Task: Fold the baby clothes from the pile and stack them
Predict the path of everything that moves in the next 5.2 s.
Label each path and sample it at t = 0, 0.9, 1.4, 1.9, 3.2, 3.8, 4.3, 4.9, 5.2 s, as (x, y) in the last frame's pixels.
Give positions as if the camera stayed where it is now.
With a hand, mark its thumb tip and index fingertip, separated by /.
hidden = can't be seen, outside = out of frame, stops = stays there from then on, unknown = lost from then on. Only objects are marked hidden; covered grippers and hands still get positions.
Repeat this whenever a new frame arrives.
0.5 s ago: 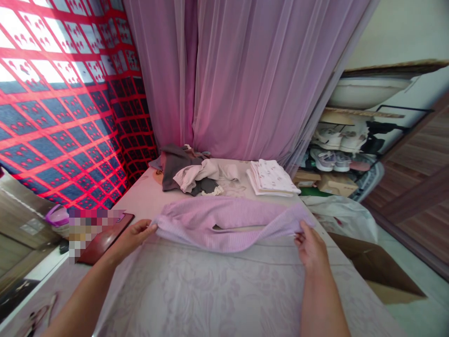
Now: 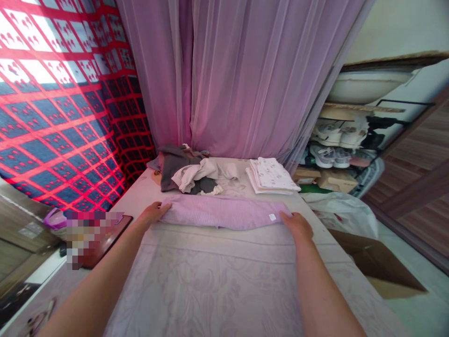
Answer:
lilac ribbed baby pants: (223, 213) (224, 236) (226, 235) (224, 235) (217, 240) (218, 241) (220, 236) (222, 239) (223, 239)
left hand: (172, 203)/(166, 206) (171, 216)/(167, 216) (167, 215)/(160, 214) (162, 225)/(155, 216) (154, 233)/(152, 221) (169, 239)/(171, 230) (220, 270)/(214, 263) (216, 269)/(216, 272) (215, 272)/(214, 275)
right hand: (280, 212)/(289, 215) (297, 233)/(301, 230) (300, 230)/(302, 226) (231, 253)/(226, 256) (214, 270)/(209, 273) (239, 256)/(234, 255) (302, 238)/(307, 237) (308, 240)/(308, 237) (310, 242)/(311, 236)

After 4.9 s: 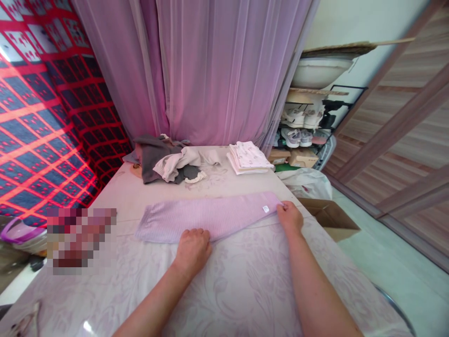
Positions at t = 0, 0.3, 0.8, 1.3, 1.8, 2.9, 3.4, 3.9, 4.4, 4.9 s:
lilac ribbed baby pants: (209, 217) (210, 217) (217, 219) (213, 221) (212, 220) (211, 170) (213, 211) (208, 213) stops
left hand: (205, 241)/(206, 244) (204, 243)/(204, 247) (172, 210)/(171, 203) (153, 215)/(150, 217) (153, 215)/(153, 212) (134, 182)/(124, 184) (116, 200)/(110, 203) (170, 205)/(172, 198) (197, 234)/(195, 225) (200, 242)/(199, 243)
right hand: (280, 205)/(280, 203) (281, 207)/(282, 202) (280, 206)/(281, 202) (279, 206)/(280, 204) (278, 205)/(281, 196) (290, 173)/(285, 169) (303, 191)/(300, 190) (245, 194)/(241, 188) (228, 225)/(223, 223) (228, 228)/(225, 229)

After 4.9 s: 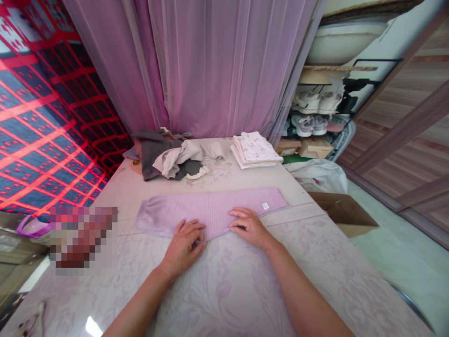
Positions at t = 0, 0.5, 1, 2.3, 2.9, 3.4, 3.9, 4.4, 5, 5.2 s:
left hand: (203, 243)/(202, 243) (219, 230)/(215, 211) (220, 238)/(219, 213) (220, 240)/(225, 225) (218, 231)/(220, 215) (220, 233)/(220, 216) (187, 210)/(180, 198) (184, 212)/(176, 199) (164, 200)/(166, 198) (161, 202)/(162, 200)
right hand: (233, 227)/(229, 229) (243, 209)/(241, 199) (281, 206)/(276, 204) (281, 204)/(278, 199) (221, 211)/(218, 199) (243, 202)/(242, 192) (253, 200)/(255, 192) (216, 203)/(216, 190) (239, 194)/(234, 191) (268, 192)/(259, 190)

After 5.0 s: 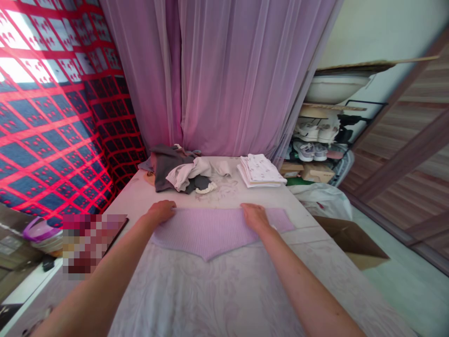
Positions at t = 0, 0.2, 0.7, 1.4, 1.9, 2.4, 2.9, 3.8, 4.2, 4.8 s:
lilac ribbed baby pants: (217, 230) (219, 231) (218, 228) (223, 222) stops
left hand: (174, 212)/(175, 210) (170, 214)/(171, 211) (166, 206)/(160, 204) (154, 240)/(163, 239) (155, 239)/(164, 240) (220, 238)/(221, 226) (222, 240)/(222, 226) (221, 235)/(220, 221) stops
right hand: (246, 212)/(240, 208) (274, 212)/(265, 209) (283, 202)/(275, 201) (294, 236)/(285, 233) (297, 237)/(284, 231) (250, 211)/(247, 209) (246, 205)/(245, 206) (230, 227)/(230, 214) (268, 220)/(268, 213) (288, 223)/(294, 222)

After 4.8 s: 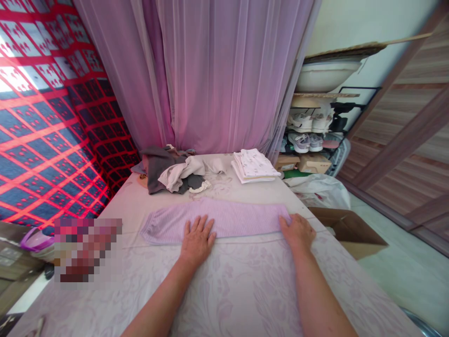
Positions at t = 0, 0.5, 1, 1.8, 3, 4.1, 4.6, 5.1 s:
lilac ribbed baby pants: (216, 220) (216, 219) (216, 218) (205, 219) (207, 219) (215, 219) stops
right hand: (282, 216)/(289, 215) (284, 216)/(288, 210) (280, 213)/(287, 206) (213, 217)/(210, 202) (251, 222)/(245, 217) (280, 207)/(284, 202) (273, 206)/(268, 199) (258, 206)/(259, 204)

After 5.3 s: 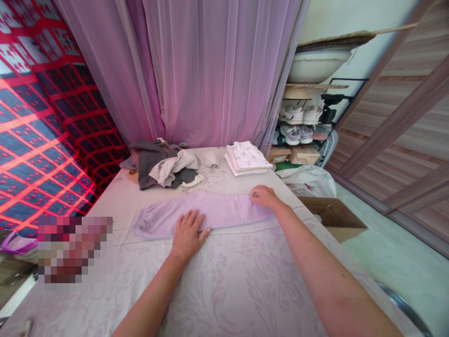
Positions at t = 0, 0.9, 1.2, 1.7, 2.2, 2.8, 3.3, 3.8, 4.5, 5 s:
right hand: (251, 198)/(252, 198) (257, 201)/(262, 199) (273, 198)/(273, 192) (277, 195)/(278, 190) (277, 198)/(280, 194) (245, 211)/(243, 199) (226, 204)/(223, 197) (215, 193)/(216, 194) (200, 191)/(202, 194) (199, 192)/(201, 194)

